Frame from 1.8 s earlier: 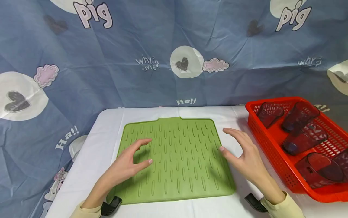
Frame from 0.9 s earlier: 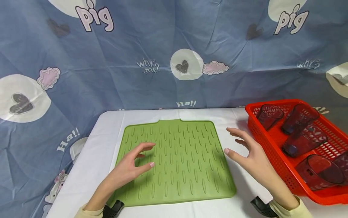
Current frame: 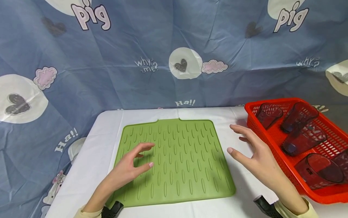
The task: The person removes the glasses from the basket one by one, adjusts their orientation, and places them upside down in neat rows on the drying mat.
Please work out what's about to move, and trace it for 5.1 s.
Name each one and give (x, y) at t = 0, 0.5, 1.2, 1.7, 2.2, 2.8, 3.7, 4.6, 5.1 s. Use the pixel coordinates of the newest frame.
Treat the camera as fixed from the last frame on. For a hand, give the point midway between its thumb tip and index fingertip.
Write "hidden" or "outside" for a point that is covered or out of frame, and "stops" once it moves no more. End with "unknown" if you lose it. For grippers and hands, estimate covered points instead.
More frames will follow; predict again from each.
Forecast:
right hand: (225, 139) (229, 139) (234, 139) (245, 139) (258, 138) (275, 141) (305, 143) (316, 153) (312, 156)

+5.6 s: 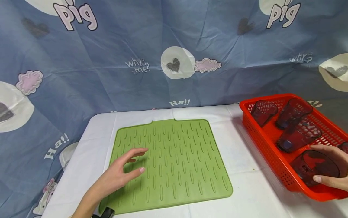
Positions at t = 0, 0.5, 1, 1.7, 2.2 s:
right hand: (307, 159) (305, 158) (304, 157) (299, 155) (307, 150)

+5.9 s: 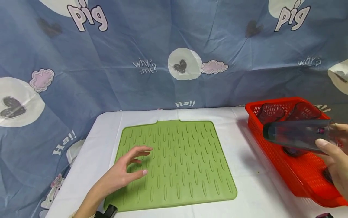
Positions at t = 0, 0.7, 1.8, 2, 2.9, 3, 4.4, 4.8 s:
smoky blue transparent glass: (297, 135) (277, 132) (258, 130) (257, 130) (252, 128) (250, 128) (232, 134) (227, 137)
left hand: (145, 159) (144, 158) (144, 158) (145, 159) (147, 156) (148, 155) (152, 155) (153, 156)
right hand: (316, 131) (299, 131) (278, 127) (277, 126) (271, 124) (269, 124) (249, 131) (243, 134)

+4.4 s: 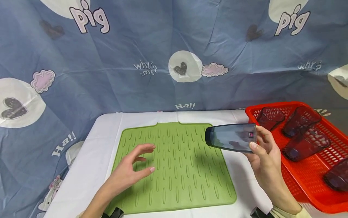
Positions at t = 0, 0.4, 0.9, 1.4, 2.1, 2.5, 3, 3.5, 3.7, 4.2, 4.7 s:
smoky blue transparent glass: (232, 137) (227, 140) (218, 146) (212, 151) (205, 157) (198, 164) (193, 169) (190, 172) stops
left hand: (151, 157) (152, 158) (154, 160) (159, 164) (165, 167) (168, 170) (171, 172) (172, 174) stops
right hand: (249, 134) (243, 137) (235, 142) (229, 148) (221, 154) (214, 159) (209, 163) (206, 164) (205, 164) stops

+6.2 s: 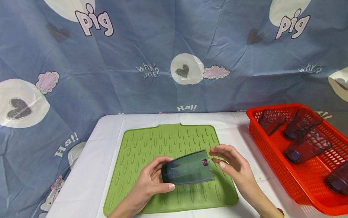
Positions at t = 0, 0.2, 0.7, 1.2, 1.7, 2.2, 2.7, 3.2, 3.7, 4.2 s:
smoky blue transparent glass: (188, 169) (187, 169) (186, 168) (184, 167) (181, 166) (177, 162) (175, 160) (171, 158) (167, 153) (165, 151)
left hand: (170, 172) (170, 172) (168, 171) (166, 170) (164, 169) (160, 165) (159, 164) (155, 161) (152, 157) (146, 152)
right hand: (214, 155) (216, 153) (226, 145) (228, 144) (231, 142) stops

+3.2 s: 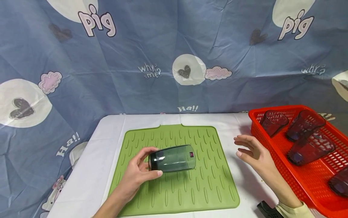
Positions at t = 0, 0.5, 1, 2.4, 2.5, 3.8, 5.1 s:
smoky blue transparent glass: (172, 159) (169, 154) (166, 151) (161, 149) (160, 149) (151, 142) (146, 141)
left hand: (157, 162) (153, 157) (148, 153) (144, 151) (144, 151) (135, 146) (130, 143)

